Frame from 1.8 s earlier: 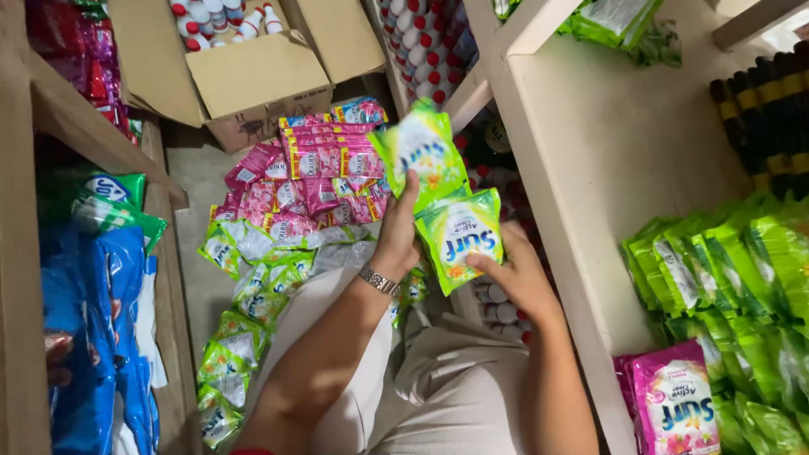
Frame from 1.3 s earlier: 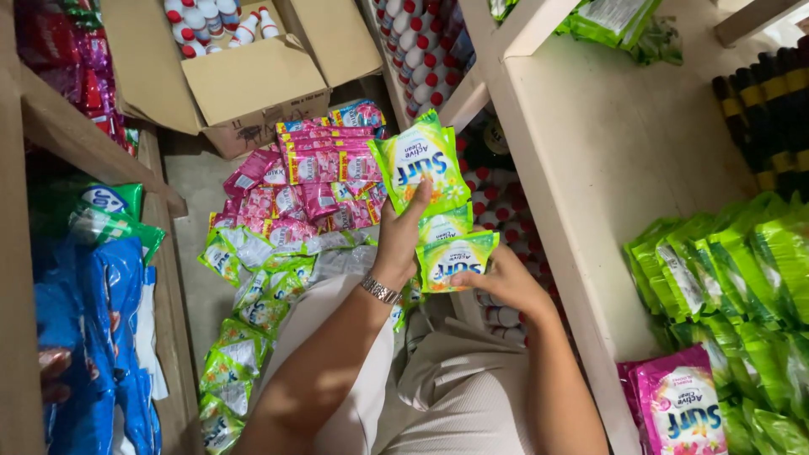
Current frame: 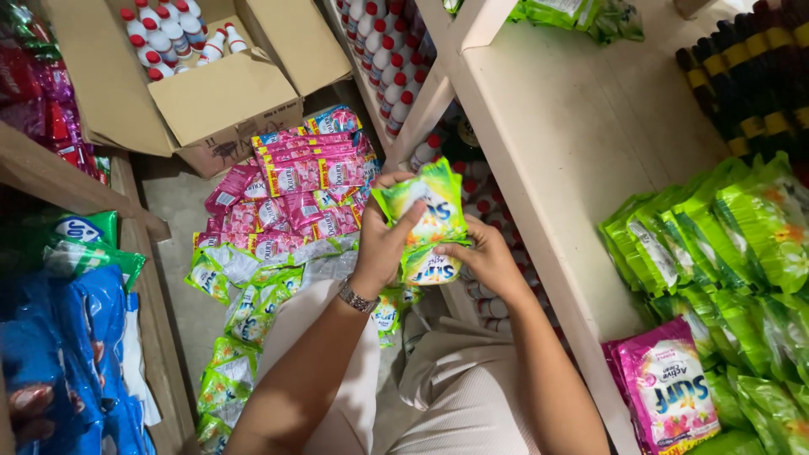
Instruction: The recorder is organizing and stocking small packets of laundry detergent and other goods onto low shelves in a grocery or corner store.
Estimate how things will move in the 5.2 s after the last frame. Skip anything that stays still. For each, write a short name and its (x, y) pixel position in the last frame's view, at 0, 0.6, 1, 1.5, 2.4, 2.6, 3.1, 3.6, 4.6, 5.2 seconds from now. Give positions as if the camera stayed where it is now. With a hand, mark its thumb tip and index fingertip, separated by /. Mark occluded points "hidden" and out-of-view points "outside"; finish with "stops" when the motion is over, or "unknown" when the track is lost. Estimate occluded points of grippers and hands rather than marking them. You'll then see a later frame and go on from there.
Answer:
green Surf detergent sachet strip: (425, 221) (472, 260) (480, 250) (448, 225) (415, 210) (408, 215) (412, 214) (429, 199) (424, 240) (427, 249)
left hand: (424, 205)/(412, 182) (436, 222)/(462, 205) (454, 248)/(448, 205) (426, 222)/(410, 192) (405, 219)/(389, 185) (393, 215)/(388, 204) (400, 215)/(396, 196) (396, 201)/(403, 183) (398, 218)/(438, 188) (415, 214)/(433, 185)
right hand: (438, 253)/(435, 235) (489, 220)/(475, 221) (505, 210)/(486, 213) (476, 188)/(457, 196) (449, 200)/(449, 188) (425, 209)/(412, 204) (427, 211)/(418, 196) (436, 205)/(426, 194) (437, 248)/(449, 212) (460, 272)/(441, 244)

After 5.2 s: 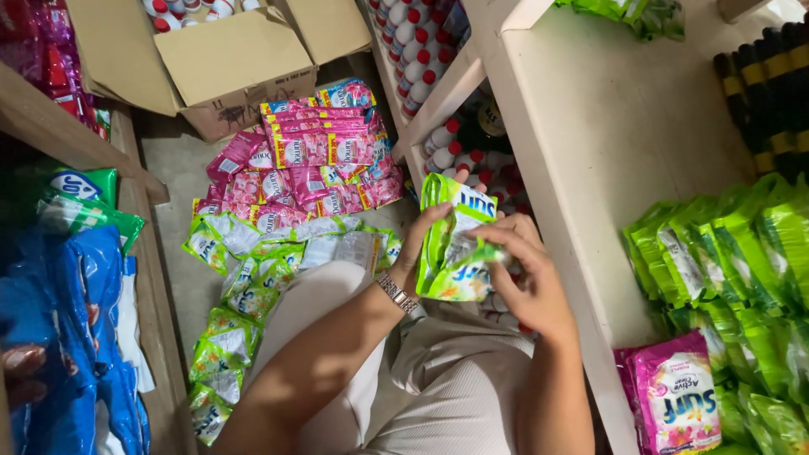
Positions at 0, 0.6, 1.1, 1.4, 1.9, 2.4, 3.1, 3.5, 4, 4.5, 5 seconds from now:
green Surf detergent sachet strip: (455, 240) (477, 247) (467, 244) (461, 231) (464, 219) (488, 218) (466, 219) (456, 223) (468, 197) (516, 225) (578, 324)
left hand: (445, 202)/(465, 174) (448, 203)/(476, 187) (448, 200)/(483, 204) (436, 200)/(476, 201) (479, 220)/(457, 181) (496, 250)/(470, 170) (477, 218)/(465, 172) (460, 209)/(459, 189) (481, 227)/(482, 180) (540, 306)/(533, 230) (622, 419)/(618, 320)
right hand: (489, 268)/(474, 237) (520, 264)/(527, 245) (488, 220)/(492, 201) (506, 195)/(515, 173) (505, 195)/(484, 197) (495, 260)/(550, 193) (505, 201)/(488, 197) (491, 209)/(468, 213) (505, 225)/(518, 200) (568, 319)/(643, 279) (662, 437)/(751, 403)

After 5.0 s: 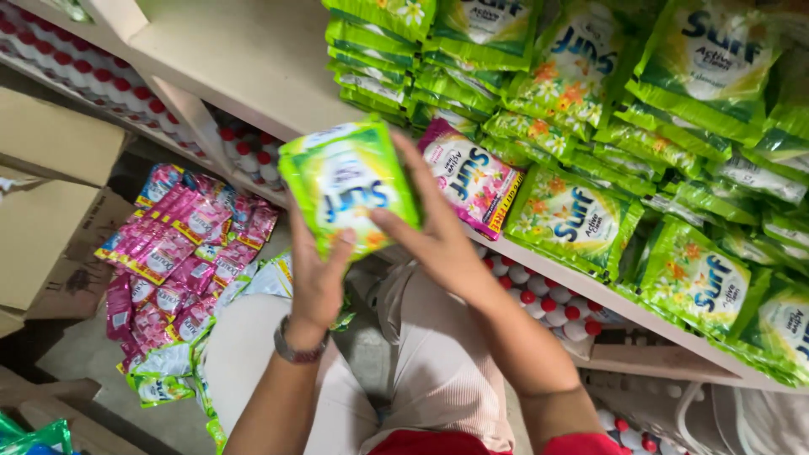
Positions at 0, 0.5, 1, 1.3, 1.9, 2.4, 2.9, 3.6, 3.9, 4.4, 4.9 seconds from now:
green Surf detergent sachet strip: (350, 187) (392, 152) (308, 157) (349, 99) (347, 114) (358, 90) (377, 130) stops
red and blue Colgate sachet pack: hidden hidden hidden hidden hidden hidden hidden (306, 359) (306, 359) (306, 359) (277, 352)
left hand: (351, 231)/(301, 173) (370, 194)/(324, 133) (306, 190)/(263, 174) (336, 154)/(286, 132) (309, 153)/(267, 129) (328, 121)/(291, 93) (395, 181)/(374, 135) (175, 293)/(146, 290) (239, 405)/(224, 408) (265, 388)/(258, 374) (250, 370)/(249, 366)
right hand: (370, 216)/(394, 133) (411, 186)/(438, 111) (315, 155)/(304, 121) (337, 148)/(321, 111) (354, 182)/(321, 134) (351, 143)/(340, 116) (417, 193)/(414, 149) (320, 292)/(298, 277) (312, 297)/(293, 288) (321, 289)/(309, 281) (325, 284)/(312, 274)

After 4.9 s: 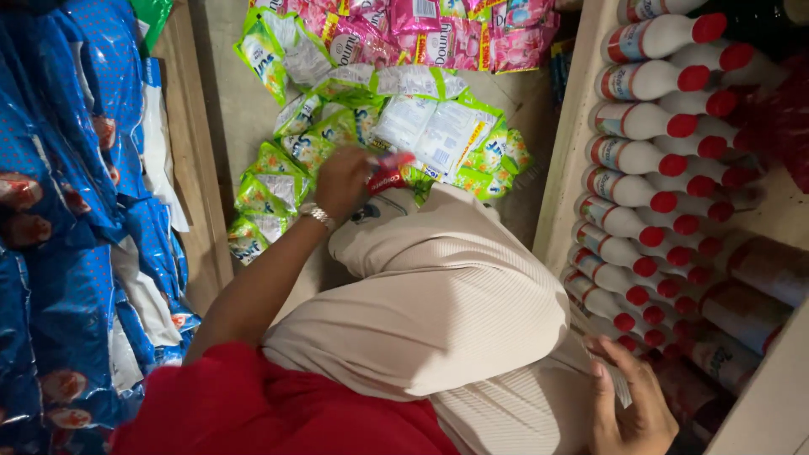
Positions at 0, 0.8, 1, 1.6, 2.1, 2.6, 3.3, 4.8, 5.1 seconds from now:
green Surf detergent sachet strip: (322, 126) (326, 136) (322, 136) hidden outside (689, 74) (756, 269) (732, 250) (744, 269)
red and blue Colgate sachet pack: (389, 171) (401, 8) stops
left hand: (367, 166)/(372, 163) (318, 162)/(307, 139) (327, 151)/(312, 133) unknown
right hand: (596, 363)/(606, 340) (599, 358)/(610, 334) (586, 353)/(597, 330) (550, 323)/(694, 201) (604, 238)/(646, 162) (489, 244)/(476, 216) (776, 323)/(804, 292) outside outside

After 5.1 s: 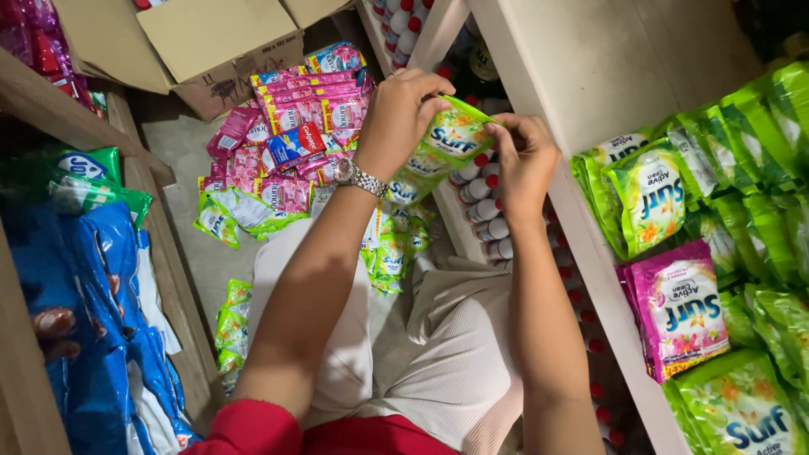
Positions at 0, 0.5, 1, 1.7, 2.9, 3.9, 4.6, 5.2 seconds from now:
green Surf detergent sachet strip: (442, 145) (450, 153) (453, 141) (480, 107) (435, 69) (439, 108) (479, 150) (444, 129)
left hand: (445, 103)/(448, 88) (458, 106)/(456, 101) (450, 87)/(451, 82) (388, 120)/(430, 169) (424, 48)/(428, 33) (448, 77)/(427, 53) (437, 100)/(460, 110) (414, 99)/(455, 116)
right hand: (494, 127)/(496, 121) (477, 132)/(484, 112) (431, 168)/(440, 137) (461, 140)/(482, 115) (453, 149)/(457, 132) (459, 141)/(462, 118) (513, 115)/(509, 107) (504, 105)/(486, 99)

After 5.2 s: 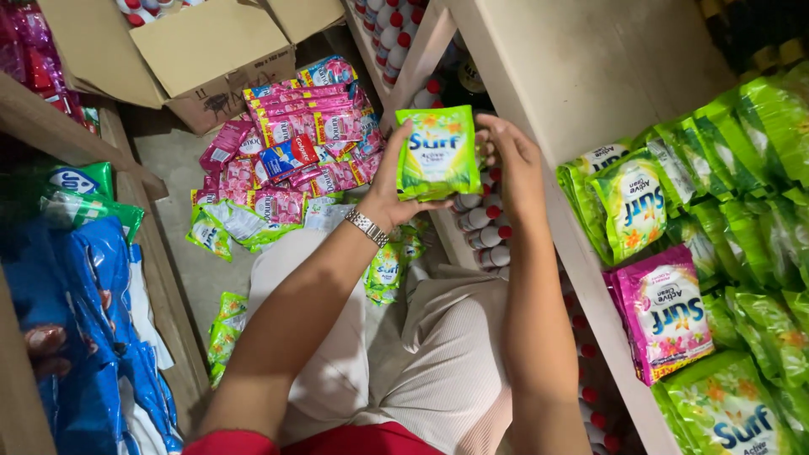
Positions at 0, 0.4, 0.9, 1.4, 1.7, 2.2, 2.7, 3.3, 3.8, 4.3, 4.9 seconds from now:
green Surf detergent sachet strip: (437, 153) (416, 130) (414, 131) (409, 127) (435, 144) (436, 143) (438, 154) (468, 131) (525, 265) (655, 440) outside
left hand: (406, 125)/(448, 139) (385, 110)/(428, 115) (375, 117)/(422, 108) (383, 109)/(414, 105) (439, 138)/(378, 105) (430, 144)/(396, 104) (433, 149)/(388, 110) (465, 152)/(422, 98) (494, 261)/(501, 229) (629, 449)/(634, 367) outside
right hand: (496, 129)/(479, 122) (460, 174)/(480, 119) (448, 165)/(454, 153) (471, 146)/(475, 141) (460, 141)/(437, 143) (456, 143)/(437, 148) (474, 136)/(440, 141) (505, 160)/(490, 134) (564, 293)/(573, 246) outside outside

